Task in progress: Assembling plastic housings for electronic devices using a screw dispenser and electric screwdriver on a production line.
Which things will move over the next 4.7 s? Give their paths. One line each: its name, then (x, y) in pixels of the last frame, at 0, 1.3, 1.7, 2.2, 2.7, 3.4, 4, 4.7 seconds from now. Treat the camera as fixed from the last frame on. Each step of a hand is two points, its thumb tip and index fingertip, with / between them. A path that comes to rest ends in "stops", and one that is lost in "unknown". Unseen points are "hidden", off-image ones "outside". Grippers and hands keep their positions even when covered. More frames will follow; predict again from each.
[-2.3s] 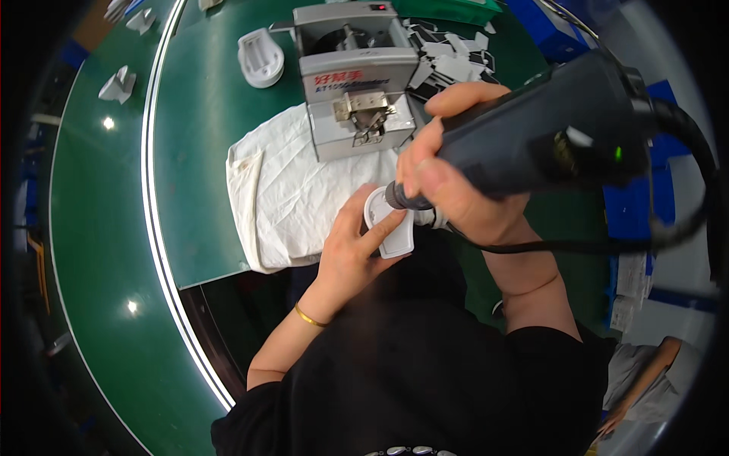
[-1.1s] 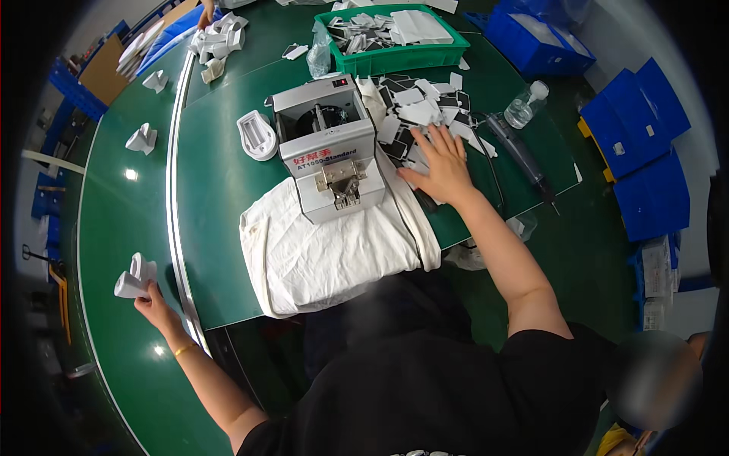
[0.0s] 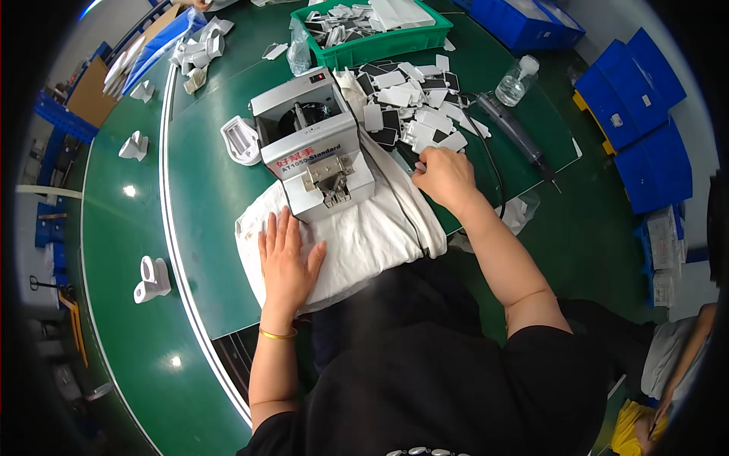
slim black hand tool: (408, 157) (396, 153) (380, 170) (387, 175) stops
left hand: (321, 246)/(294, 217) (328, 251)/(293, 220) (328, 252)/(294, 222) (327, 256)/(294, 222) (313, 248)/(284, 211) (298, 234)/(262, 202) (297, 250)/(260, 219) (271, 288)/(231, 271)
right hand: (418, 169)/(425, 163) (396, 172)/(406, 154) (386, 185)/(389, 169) (418, 136)/(426, 115) (425, 86)/(434, 67) (403, 83)/(412, 79) (457, 120)/(459, 107) (439, 80)/(438, 69)

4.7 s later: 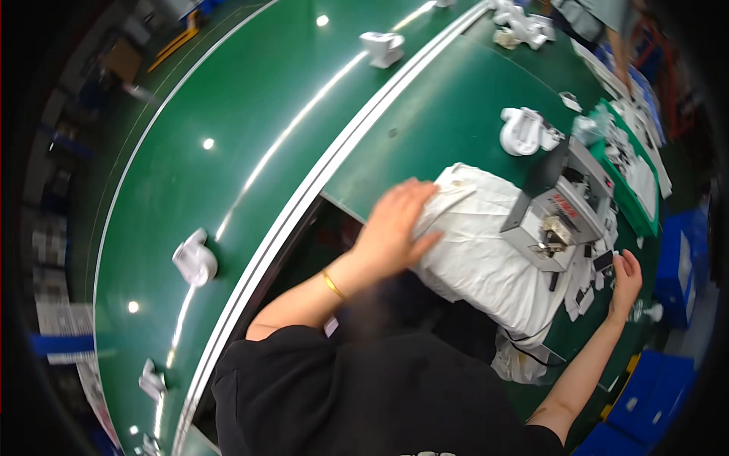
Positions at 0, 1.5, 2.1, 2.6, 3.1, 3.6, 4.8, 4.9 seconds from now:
white plastic housing: (195, 260) (517, 303) (518, 285) (512, 285) (517, 283) (522, 286) (521, 291) (514, 286)
white battery cover: hidden hidden (605, 285) (585, 290) (526, 291) (529, 294) (516, 298) (510, 293)
left hand: (432, 233)/(431, 187) (489, 332)/(532, 254) (500, 332)/(530, 229) (502, 327)/(527, 221) (502, 323)/(530, 229) (504, 322)/(537, 234) (500, 330)/(536, 253) (497, 330)/(527, 247)
right hand: (620, 259)/(625, 252) (573, 306)/(586, 291) (606, 295)/(609, 285) (597, 300)/(608, 288) (534, 293)/(544, 277) (541, 290)/(548, 278) (554, 291)/(575, 264) (601, 296)/(614, 285)

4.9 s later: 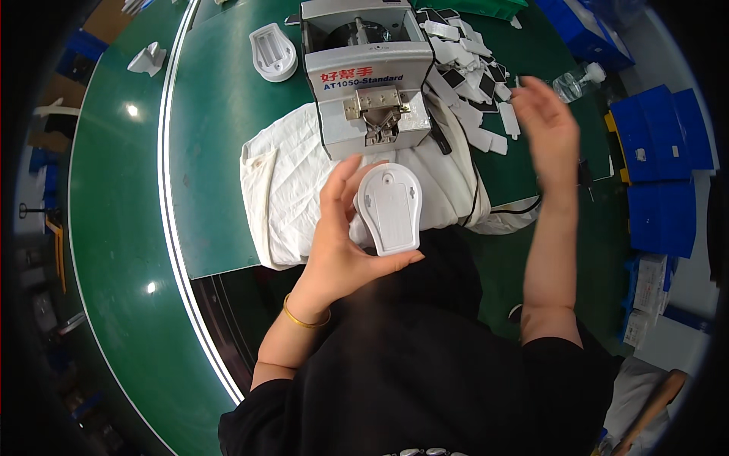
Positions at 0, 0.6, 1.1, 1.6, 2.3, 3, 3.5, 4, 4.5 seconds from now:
dark electric screwdriver: (582, 169) (574, 95) (448, 8) (533, 124) (536, 176) (528, 168) (573, 150) (578, 153) (548, 115)
white plastic housing: (388, 207) (387, 219) (400, 225) (405, 221) (406, 220) (404, 224) (401, 221) (213, 164) (125, 199)
white battery cover: (392, 218) (389, 229) (406, 237) (411, 234) (413, 235) (410, 238) (409, 230) hidden hidden
left hand: (420, 262)/(362, 156) (412, 268)/(366, 182) (420, 264)/(422, 211) (418, 254)/(421, 206) (420, 252)/(421, 205) (419, 256)/(420, 210) (400, 252)/(431, 230) (224, 191)/(190, 179) (134, 209)/(108, 221)
right hand: (519, 110)/(524, 86) (552, 90)/(570, 72) (399, 10)/outside (454, 116)/(455, 32) (424, 184)/(455, 116) (412, 186)/(434, 104) (580, 126)/(563, 63) (598, 124)/(584, 99) (598, 91)/(515, 65)

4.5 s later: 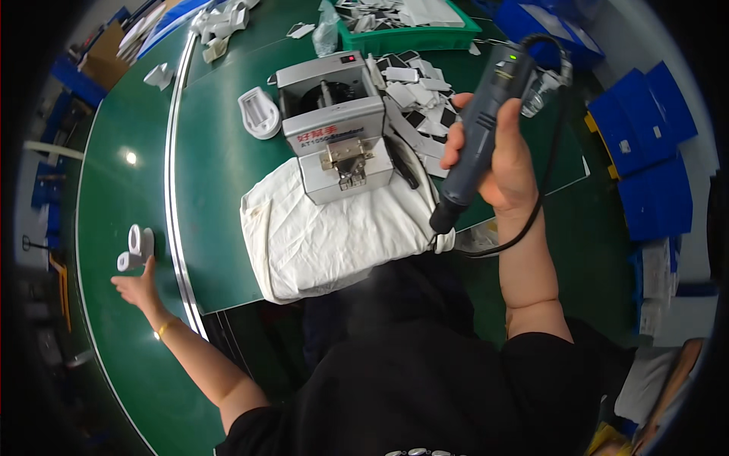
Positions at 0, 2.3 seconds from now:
dark electric screwdriver: (481, 135) (499, 120)
left hand: (145, 258)/(120, 268) (300, 200)/(193, 176)
right hand: (518, 98)/(449, 100) (421, 188)/(422, 148)

